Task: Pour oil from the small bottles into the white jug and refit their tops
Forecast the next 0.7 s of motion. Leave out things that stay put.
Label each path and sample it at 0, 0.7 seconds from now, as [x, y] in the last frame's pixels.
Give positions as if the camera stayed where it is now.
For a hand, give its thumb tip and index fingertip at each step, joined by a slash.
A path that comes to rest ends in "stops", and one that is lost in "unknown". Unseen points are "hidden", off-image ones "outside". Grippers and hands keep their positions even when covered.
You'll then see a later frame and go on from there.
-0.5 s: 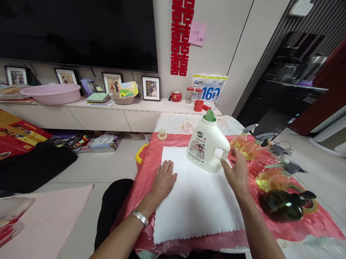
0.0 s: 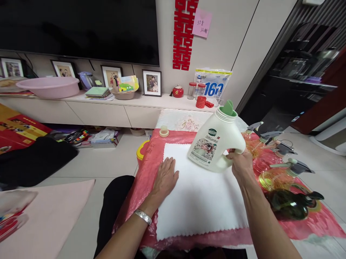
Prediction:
white plastic jug with green spout: [215, 142] [207, 157]
right hand: [229, 142]/[229, 149] [229, 172]/[233, 161]

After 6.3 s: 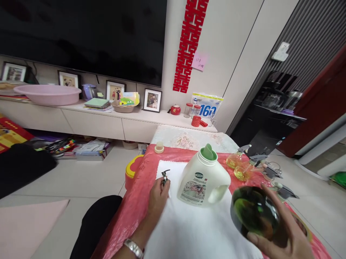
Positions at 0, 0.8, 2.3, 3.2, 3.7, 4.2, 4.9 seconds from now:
dark green round bottle: [256, 214] [238, 159] [232, 151] [232, 151] [232, 151] [232, 150] [233, 149]
right hand: [251, 220]/[263, 188] [237, 167]/[236, 139] [239, 160]/[226, 137] [240, 160]/[226, 137] [239, 159]/[226, 136] stops

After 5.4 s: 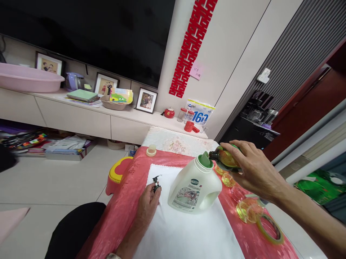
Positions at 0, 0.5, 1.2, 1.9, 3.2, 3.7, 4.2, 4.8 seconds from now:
dark green round bottle: [228, 156] [228, 155] [227, 155] [227, 152] [227, 147] [227, 147] [231, 157] [215, 244]
right hand: [234, 165]/[222, 146] [237, 164]/[221, 145] [239, 162]/[221, 145] [239, 158]/[219, 147] [235, 149]/[218, 147] [234, 150]/[216, 147] [237, 161]/[224, 147] [212, 256]/[216, 214]

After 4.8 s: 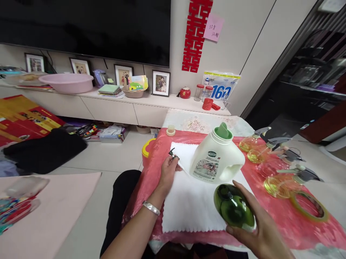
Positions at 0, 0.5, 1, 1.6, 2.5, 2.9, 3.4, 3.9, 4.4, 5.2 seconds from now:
dark green round bottle: [234, 207] [218, 205] [209, 204] [205, 207] [204, 210] [203, 209] [202, 210] stops
black pump top with tube: [174, 156] [169, 160] [169, 164] [180, 176] [187, 183] [188, 184] [187, 185] stops
left hand: [180, 156]/[178, 158] [172, 158]/[170, 161] [173, 166]/[168, 164] [184, 178]/[180, 170] [192, 189]/[188, 178] [191, 190]/[190, 180] [190, 189]/[188, 179] [192, 192]/[188, 180] [194, 193]/[187, 181] [194, 195]/[186, 181]
right hand: [231, 215]/[236, 184] [216, 216]/[219, 184] [207, 218]/[210, 185] [203, 221]/[208, 187] [202, 221]/[207, 187] [200, 222]/[207, 188] [198, 223]/[207, 188] [195, 226]/[206, 190] stops

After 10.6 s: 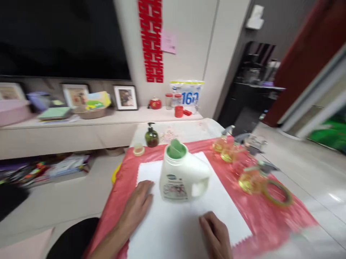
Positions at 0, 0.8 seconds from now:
left hand: [149, 194]/[154, 184] [151, 206]/[154, 195]
right hand: [205, 218]/[207, 232] [250, 188]/[277, 183]

